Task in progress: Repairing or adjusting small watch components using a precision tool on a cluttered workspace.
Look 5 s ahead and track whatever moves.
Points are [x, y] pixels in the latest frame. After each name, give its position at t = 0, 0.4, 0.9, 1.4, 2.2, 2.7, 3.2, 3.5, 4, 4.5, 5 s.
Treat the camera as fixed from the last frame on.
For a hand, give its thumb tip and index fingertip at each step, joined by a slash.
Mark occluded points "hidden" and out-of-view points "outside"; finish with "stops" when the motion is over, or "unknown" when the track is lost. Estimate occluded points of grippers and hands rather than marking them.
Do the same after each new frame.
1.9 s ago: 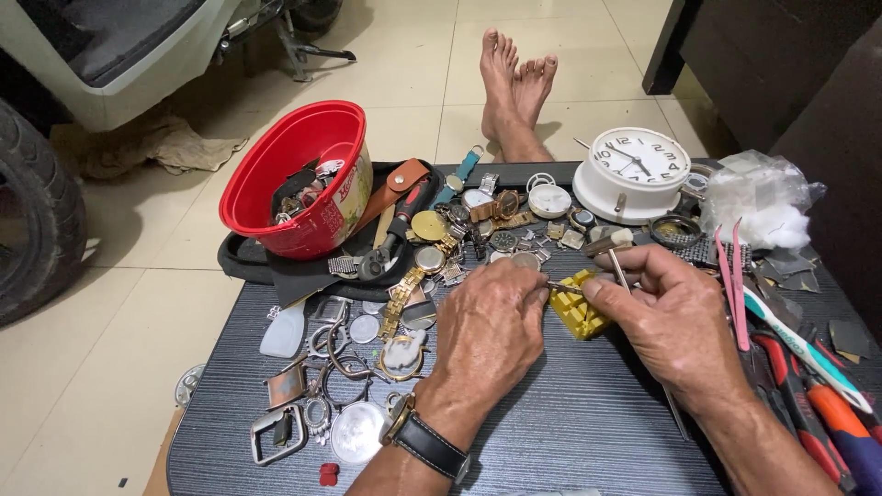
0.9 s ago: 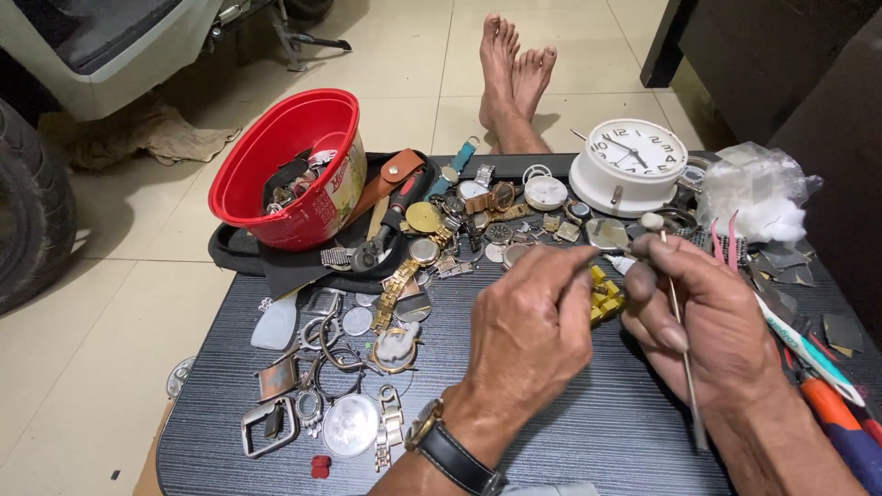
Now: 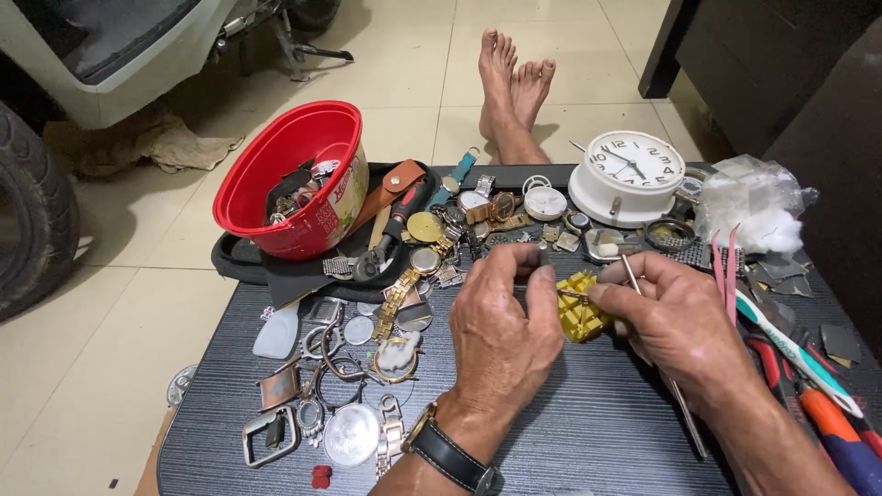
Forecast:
right hand: [598, 298]/[598, 288] [592, 296]/[599, 297] [612, 288]/[609, 289] [640, 293]/[634, 280] [649, 290]/[650, 290] [607, 299]/[622, 307] [606, 292]/[626, 300] stops

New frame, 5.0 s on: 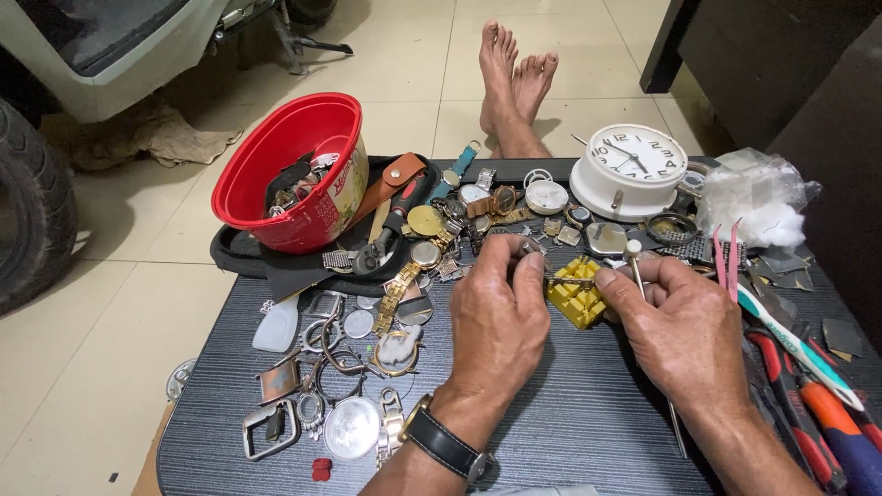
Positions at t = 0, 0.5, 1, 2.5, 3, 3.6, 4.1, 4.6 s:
small watchmaker's hammer: [639, 282] [623, 257] [626, 254] [657, 283] [668, 284] [665, 284] stops
left hand: [536, 262]/[535, 256] [550, 267]/[554, 268] [536, 256]/[539, 255] [544, 263]/[544, 262] [546, 264]/[546, 265] [547, 266]/[548, 269] [544, 266]/[545, 265] [551, 269]/[554, 269]
right hand: [608, 283]/[624, 291] [632, 276]/[616, 285] [631, 276]/[628, 256] [648, 267]/[626, 260] [660, 256]/[633, 252] [658, 257]/[632, 254] [656, 256]/[632, 257] [665, 267]/[628, 252]

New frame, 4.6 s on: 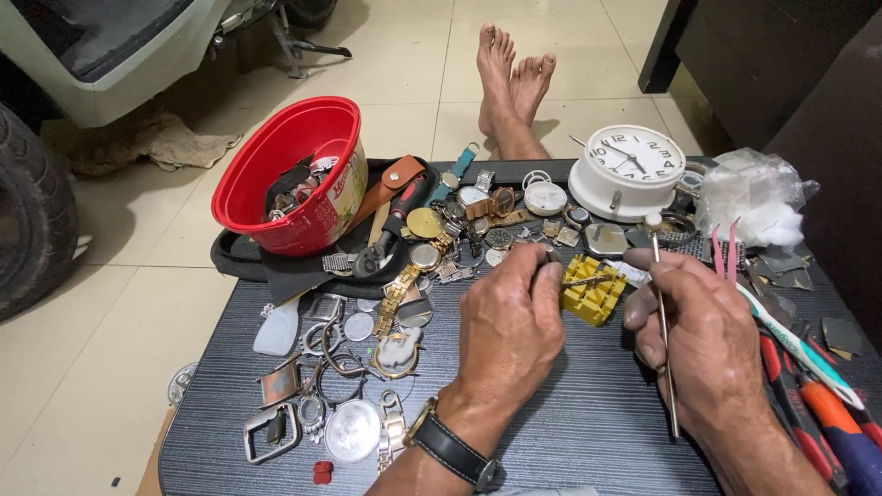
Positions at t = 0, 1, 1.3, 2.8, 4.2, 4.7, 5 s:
yellow slotted watch band holder block: [593, 291] [593, 291] [593, 291] [563, 275] [572, 274] stops
small watchmaker's hammer: [660, 287] [605, 230] [628, 231] [603, 244] [594, 232] [584, 238] [588, 240]
thin metal watch band: [587, 281] [588, 280] [591, 276] [558, 269] [569, 265] stops
left hand: [550, 270]/[553, 270] [561, 271]/[567, 265] [556, 274]/[560, 267] [528, 261]/[531, 257] [548, 271]/[553, 263] stops
right hand: [664, 268]/[627, 252] [629, 272]/[623, 245] [642, 261]/[642, 250] [602, 267]/[596, 263] [613, 267]/[606, 235] [612, 274]/[603, 251] [609, 272]/[602, 247]

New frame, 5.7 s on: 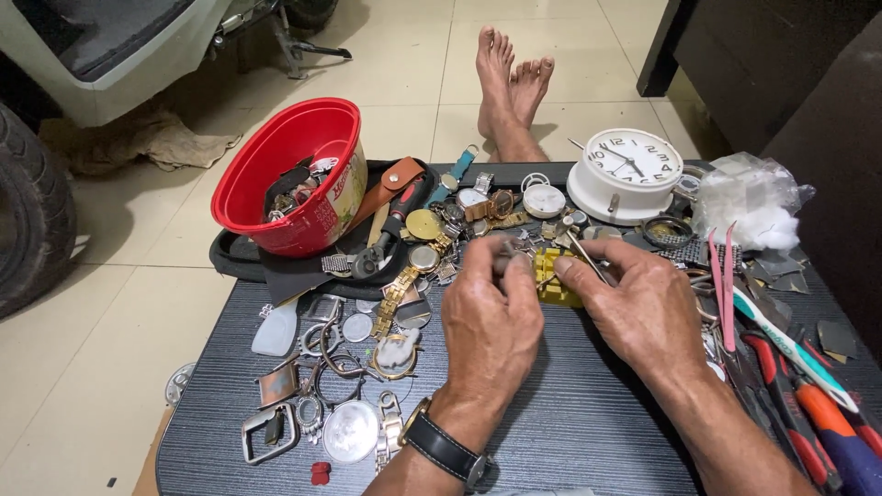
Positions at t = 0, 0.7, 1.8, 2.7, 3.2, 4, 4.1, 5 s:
small watchmaker's hammer: [583, 254] [576, 249] [581, 249] [608, 241] [579, 245] [571, 245] stops
thin metal watch band: [547, 280] [547, 277] [550, 273] [562, 273] [562, 273] [569, 284] stops
left hand: [514, 262]/[520, 247] [531, 288]/[532, 287] [523, 289]/[528, 279] [521, 267]/[510, 243] [517, 264]/[482, 211] [576, 304]/[558, 243] [576, 308]/[557, 246] [563, 306]/[551, 270]
right hand: [565, 268]/[578, 253] [568, 267]/[582, 257] [576, 280]/[575, 260] [605, 268]/[607, 256] [620, 285]/[606, 258] [598, 272]/[598, 267] [600, 275]/[617, 241] [601, 297]/[601, 284]

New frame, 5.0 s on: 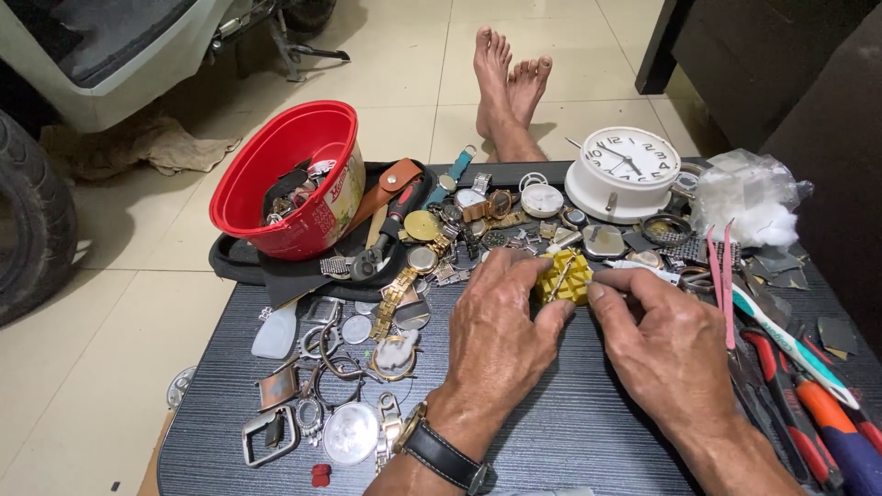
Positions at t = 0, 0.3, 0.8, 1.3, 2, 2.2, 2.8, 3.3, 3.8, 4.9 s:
thin metal watch band: [561, 278] [561, 278] [561, 278] [561, 281] [568, 269] [566, 270] [567, 265] [536, 258] [535, 262] [531, 256]
left hand: [560, 304]/[547, 269] [558, 304]/[550, 270] [560, 306]/[548, 266] [558, 304]/[554, 273] [554, 304]/[543, 283] [547, 305]/[548, 299] [561, 288]/[557, 273] [535, 268]/[534, 257] [531, 272]/[535, 256] [531, 269]/[526, 260]
right hand: [598, 295]/[598, 282] [594, 291]/[592, 287] [588, 284]/[604, 309] [578, 282]/[580, 299] [591, 275]/[583, 288] [588, 275]/[580, 289] [582, 279]/[576, 293] [602, 287]/[602, 268] [552, 303]/[571, 277] [577, 292]/[574, 261]

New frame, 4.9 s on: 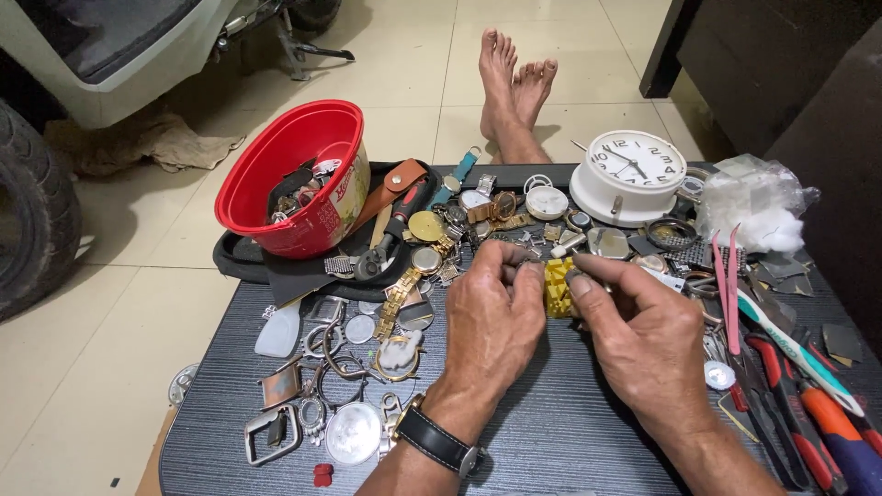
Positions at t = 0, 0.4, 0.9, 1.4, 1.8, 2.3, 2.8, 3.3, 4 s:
thin metal watch band: [535, 258] [568, 272] [570, 275] [568, 274] [566, 274] [566, 272] hidden hidden hidden
left hand: [534, 270]/[529, 261] [554, 280]/[560, 273] [554, 283]/[557, 278] [552, 278]/[559, 281] [551, 279]/[557, 279] [553, 279]/[558, 278] [550, 275]/[556, 279] [506, 263]/[507, 260] [511, 273]/[517, 244]
right hand: [580, 294]/[578, 263] [579, 296]/[587, 263] [578, 296]/[582, 272] [577, 294]/[582, 276] [578, 294]/[582, 277] [574, 297]/[575, 271] [575, 297]/[576, 275] [552, 303]/[607, 241] [564, 308]/[613, 245]

